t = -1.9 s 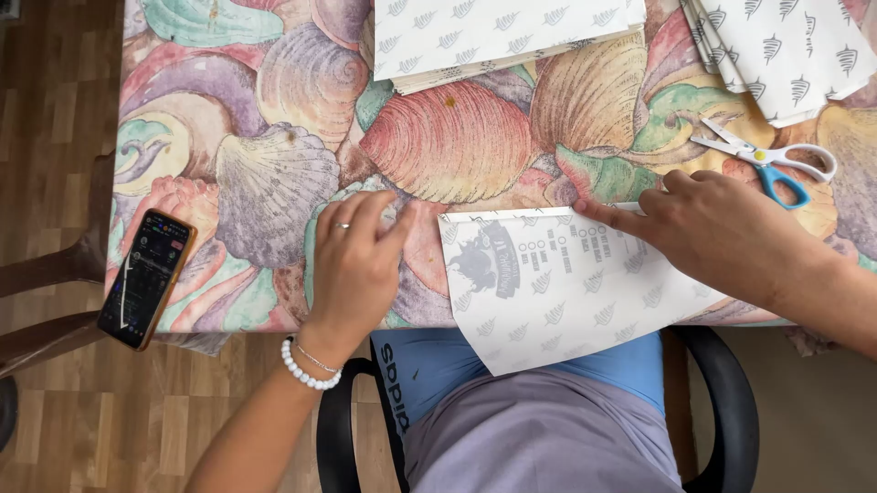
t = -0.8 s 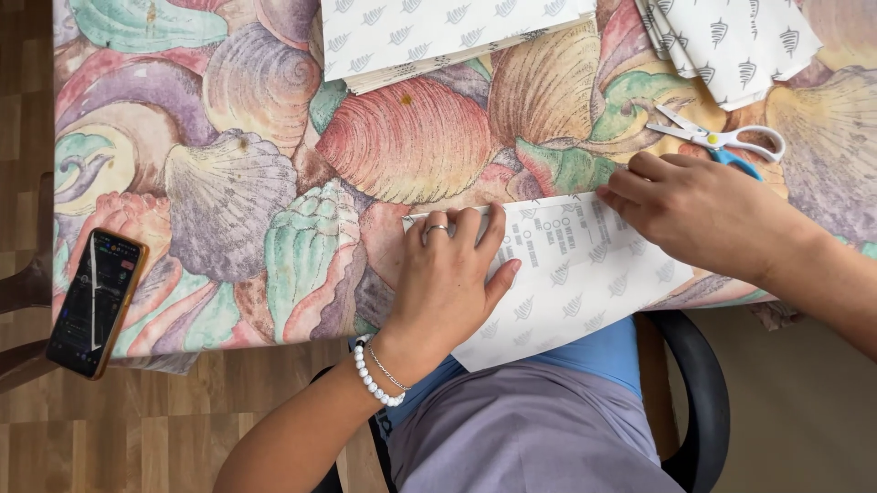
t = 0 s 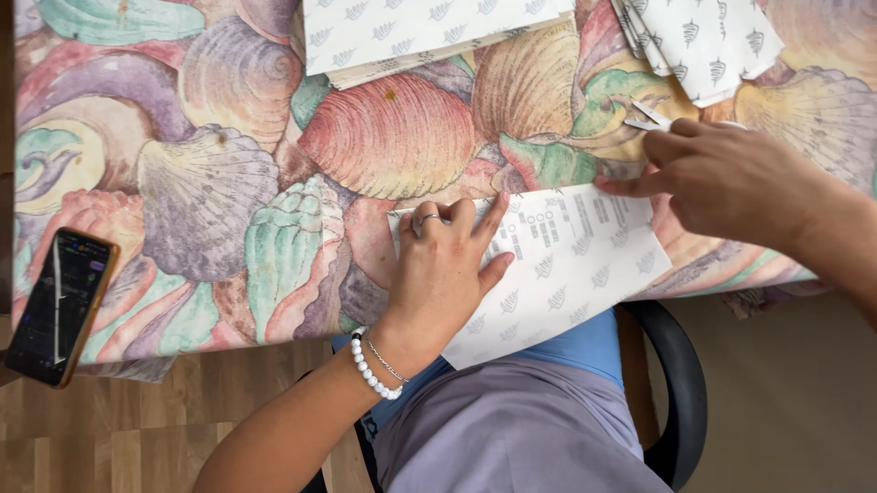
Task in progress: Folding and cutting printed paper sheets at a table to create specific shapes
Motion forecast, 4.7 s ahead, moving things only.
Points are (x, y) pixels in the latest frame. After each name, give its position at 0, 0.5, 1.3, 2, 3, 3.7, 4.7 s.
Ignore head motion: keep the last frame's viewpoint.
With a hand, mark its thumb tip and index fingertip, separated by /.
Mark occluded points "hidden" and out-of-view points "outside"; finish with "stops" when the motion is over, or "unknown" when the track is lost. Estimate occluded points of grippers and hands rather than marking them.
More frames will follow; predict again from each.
leaf-printed tapered paper sheet: (528, 271) (529, 266) (609, 299) (531, 185) (531, 157) (523, 203) (557, 210)
left hand: (508, 258)/(504, 192) (508, 253)/(498, 194) (474, 304)/(393, 141) (385, 203)/(388, 193) (373, 200)/(374, 180) (393, 237)/(403, 227) (421, 277)/(421, 278)
right hand: (681, 187)/(602, 180) (672, 339)/(667, 342) (614, 301)/(608, 295) (632, 94)/(688, 34) (612, 165)/(628, 113) (444, 331)/(438, 298) (467, 311)/(462, 298)

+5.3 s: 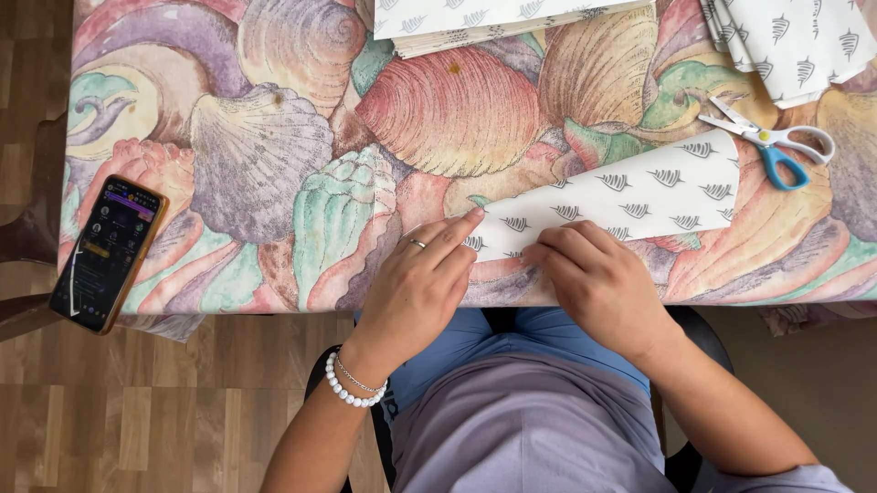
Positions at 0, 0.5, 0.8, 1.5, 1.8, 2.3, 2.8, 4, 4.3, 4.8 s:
leaf-printed tapered paper sheet: (610, 200) (603, 196) (601, 200) (599, 200) (597, 200) (599, 192) (594, 203) (596, 203) (607, 199) (592, 204)
left hand: (471, 262)/(471, 262) (468, 263)/(469, 261) (467, 261)/(470, 262) (463, 270)/(473, 257) (465, 271)/(476, 255) (458, 274)/(476, 256) (460, 267)/(477, 255) (476, 269)/(493, 263) stops
right hand: (547, 250)/(536, 255) (596, 242)/(581, 249) (668, 244)/(630, 235) (688, 243)/(652, 230) (685, 247)/(629, 211) (529, 241)/(510, 187) (674, 172)/(668, 142) (678, 241)/(652, 232) (522, 234)/(513, 188) (695, 153)/(683, 132)

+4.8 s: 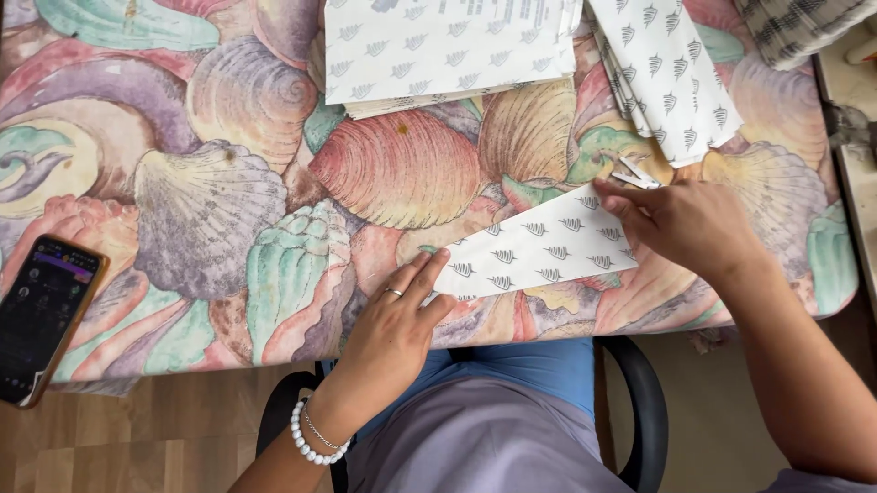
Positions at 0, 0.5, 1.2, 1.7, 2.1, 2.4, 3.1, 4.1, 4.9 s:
leaf-printed tapered paper sheet: (532, 251) (540, 244) (670, 23) (630, 43) hidden hidden hidden hidden hidden
stack of folded printed papers: (660, 66) (660, 66) (660, 66) (660, 66) (629, 23) (634, 12) (511, 176) (480, 166) (473, 178)
left hand: (424, 316)/(451, 305) (470, 266)/(464, 249) (469, 259)/(431, 201) (428, 269)/(401, 216) (427, 262)/(408, 223) (435, 263)/(418, 223) (405, 243)/(285, 123) (421, 220)/(405, 195) (427, 213)/(408, 212)
right hand: (614, 205)/(604, 184) (591, 344)/(647, 374) (705, 57)/(740, 6) (633, 34)/(695, 0) (622, 40)/(651, 26) (613, 7)/(635, 1) (526, 196)/(488, 177) (522, 215)/(480, 127) (494, 209)/(475, 161)

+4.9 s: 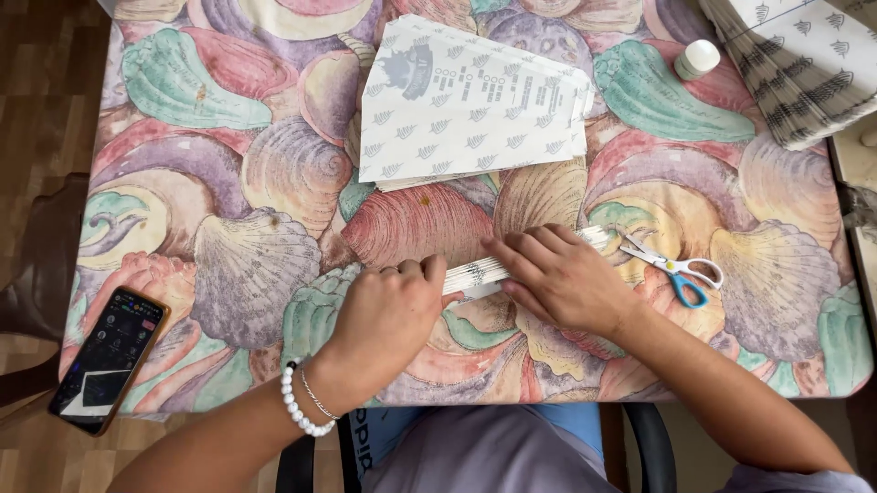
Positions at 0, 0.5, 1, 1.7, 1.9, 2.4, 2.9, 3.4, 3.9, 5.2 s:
stack of folded printed papers: (480, 271) (492, 303) (634, 56) (617, 70) (625, 71) (616, 75) (631, 74) (641, 47) (637, 93) (637, 93)
left hand: (440, 286)/(423, 286) (454, 306)/(437, 308) (424, 195)/(380, 145) (413, 199)/(383, 160) (411, 198)/(380, 160) (405, 197)/(376, 160) (398, 196)/(373, 164) (397, 195)/(374, 164) (361, 186)/(349, 148) (401, 165)/(402, 166)
right hand: (501, 287)/(485, 242) (538, 278)/(537, 275) (696, 92)/(674, 133) (619, 125)/(684, 55) (611, 130)/(694, 57) (612, 134)/(678, 57) (606, 127)/(706, 54) (614, 116)/(696, 46) (450, 186)/(440, 149) (474, 159)/(467, 162)

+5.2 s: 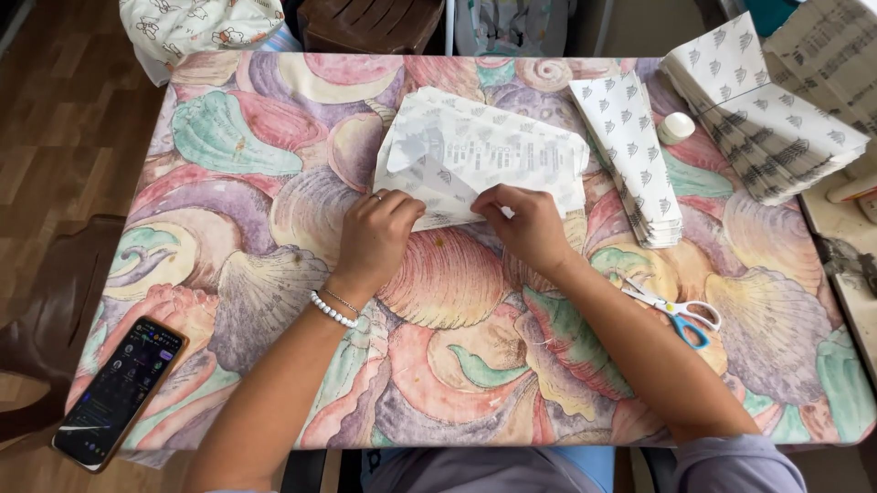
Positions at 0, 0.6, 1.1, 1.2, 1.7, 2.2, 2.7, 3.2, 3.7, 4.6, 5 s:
thin bunch of printed paper sheets: (480, 155) (484, 160) (483, 154) (486, 154) (487, 155) (489, 162) (486, 124) (525, 344) (543, 318) (542, 368) (538, 347)
left hand: (421, 210)/(421, 211) (430, 212)/(417, 173) (429, 227)/(433, 223) (428, 225)/(432, 222) (433, 222)/(430, 218) (439, 202)/(439, 199) (462, 244)/(452, 213) (457, 349)/(445, 333) (436, 346)/(432, 326) (431, 363)/(453, 343) (435, 346)/(443, 338)
right hand: (487, 207)/(481, 208) (471, 204)/(472, 198) (481, 196)/(482, 189) (480, 195)/(479, 188) (475, 211)/(480, 201) (473, 213)/(474, 206) (519, 171)/(519, 152) (513, 440)/(505, 407) (619, 348)/(669, 291) (616, 357)/(679, 308) (601, 348)/(665, 305)

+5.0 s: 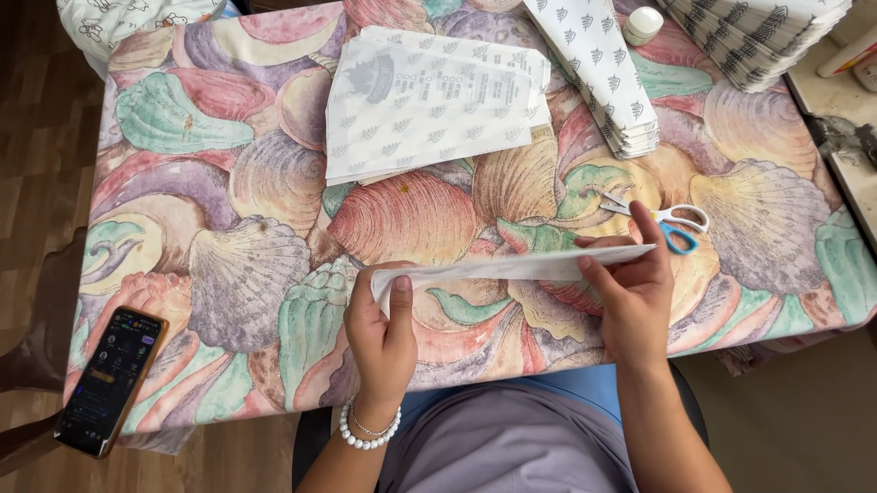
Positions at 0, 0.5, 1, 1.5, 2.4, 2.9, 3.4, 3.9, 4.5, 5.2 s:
thin bunch of printed paper sheets: (507, 267) (497, 233) (504, 257) (496, 254) (490, 251) (476, 256) (521, 320) (517, 317) stops
left hand: (395, 279)/(405, 271) (375, 271)/(383, 266) (385, 297)/(387, 276) (383, 291)/(379, 271) (375, 292)/(374, 270) (379, 295)/(376, 279) (406, 286)/(384, 231) (420, 262)/(420, 262) (420, 261)/(431, 259) (425, 265)/(424, 269)
right hand: (579, 263)/(640, 206) (579, 254)/(650, 192) (576, 266)/(609, 215) (578, 260)/(605, 217) (598, 256)/(699, 205) (516, 215)/(516, 215) (495, 253)/(490, 255) (483, 244)/(480, 241) (504, 249)/(510, 260) (486, 271)/(474, 267)

